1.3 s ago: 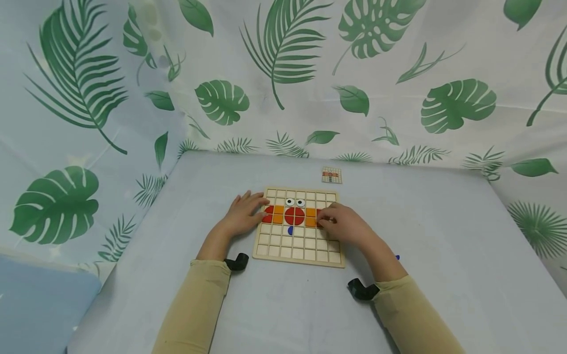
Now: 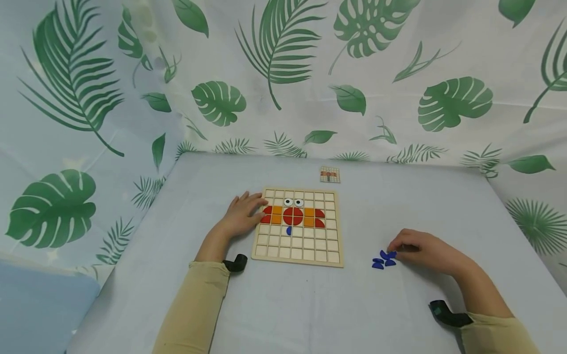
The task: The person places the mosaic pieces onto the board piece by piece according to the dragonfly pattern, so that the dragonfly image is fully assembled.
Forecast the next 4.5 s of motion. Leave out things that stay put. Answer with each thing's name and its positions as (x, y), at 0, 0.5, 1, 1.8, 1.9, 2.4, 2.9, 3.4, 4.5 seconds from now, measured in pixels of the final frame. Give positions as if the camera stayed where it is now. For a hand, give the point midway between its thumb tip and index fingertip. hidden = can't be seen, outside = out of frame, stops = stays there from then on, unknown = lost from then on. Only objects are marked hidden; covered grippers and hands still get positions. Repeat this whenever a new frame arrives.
blue semicircle mosaic piece: (392, 255) (389, 248) (389, 247) (360, 226) (349, 224) (311, 222) (299, 228) (296, 231) (295, 231)
right hand: (400, 252) (400, 247) (396, 248) (368, 229) (358, 227) (319, 225) (306, 230) (306, 231) (362, 223)

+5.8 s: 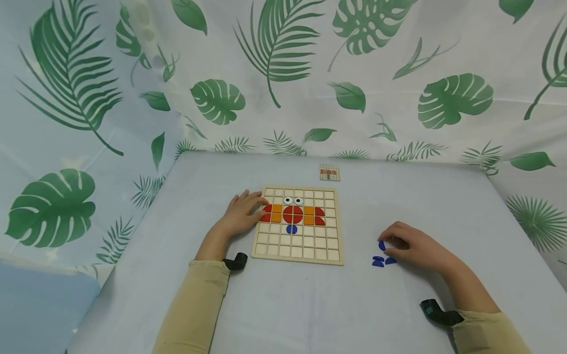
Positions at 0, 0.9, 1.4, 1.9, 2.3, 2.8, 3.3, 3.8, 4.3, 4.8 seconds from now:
blue semicircle mosaic piece: (382, 245) (359, 230) (310, 226) (292, 232) (289, 237) stops
right hand: (390, 246) (367, 232) (320, 228) (299, 234) (297, 240) (296, 241) (300, 236) (351, 226) (397, 249) (396, 256)

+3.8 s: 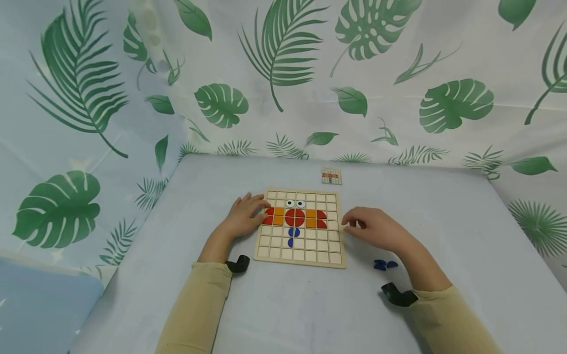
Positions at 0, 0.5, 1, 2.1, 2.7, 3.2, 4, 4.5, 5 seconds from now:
blue semicircle mosaic piece: (392, 265) (392, 265) (391, 263) (388, 247) (388, 246) (373, 233) (316, 230) (299, 239) (298, 241)
right hand: (352, 229) (398, 252) (398, 259) (396, 247) (395, 247) (380, 235) (324, 233) (306, 242) (308, 242)

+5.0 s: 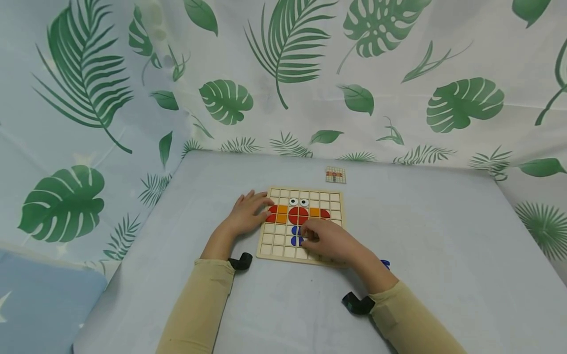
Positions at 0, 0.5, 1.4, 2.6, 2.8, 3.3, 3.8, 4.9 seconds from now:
blue semicircle mosaic piece: (385, 263) (385, 263) (385, 263) (385, 263) (382, 261) (380, 257) (380, 250) (379, 247)
right hand: (311, 241) (313, 240) (327, 227) (391, 258) (390, 259) (390, 251) stops

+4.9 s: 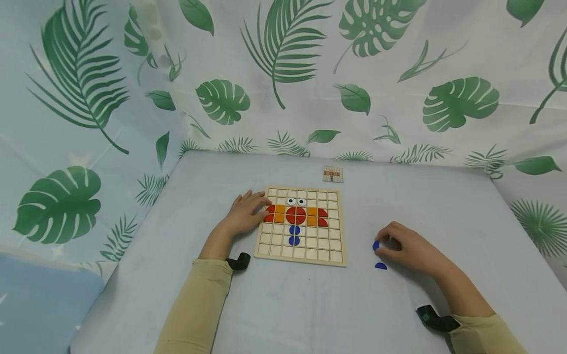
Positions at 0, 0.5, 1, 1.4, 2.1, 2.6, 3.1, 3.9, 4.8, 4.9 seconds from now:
blue semicircle mosaic piece: (376, 246) (353, 233) (308, 236) (292, 244) (288, 250) stops
right hand: (385, 246) (363, 236) (318, 239) (301, 246) (297, 252) (298, 252) (333, 237) (384, 257) stops

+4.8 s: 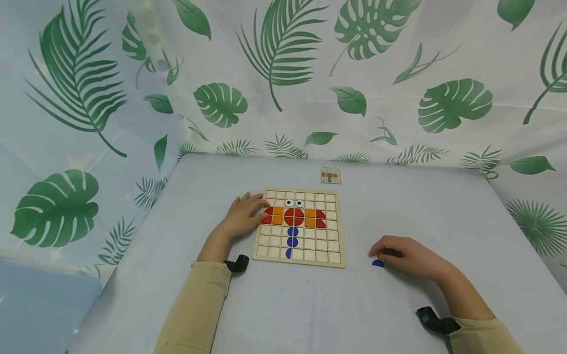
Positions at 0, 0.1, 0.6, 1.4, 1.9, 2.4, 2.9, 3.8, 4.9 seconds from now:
blue semicircle mosaic piece: (377, 264) (377, 263) (377, 260) (376, 259) (354, 247) (325, 239) (302, 246) (297, 253) (295, 253)
right hand: (382, 256) (382, 258) (382, 260) (383, 259) (362, 248) (332, 241) (310, 247) stops

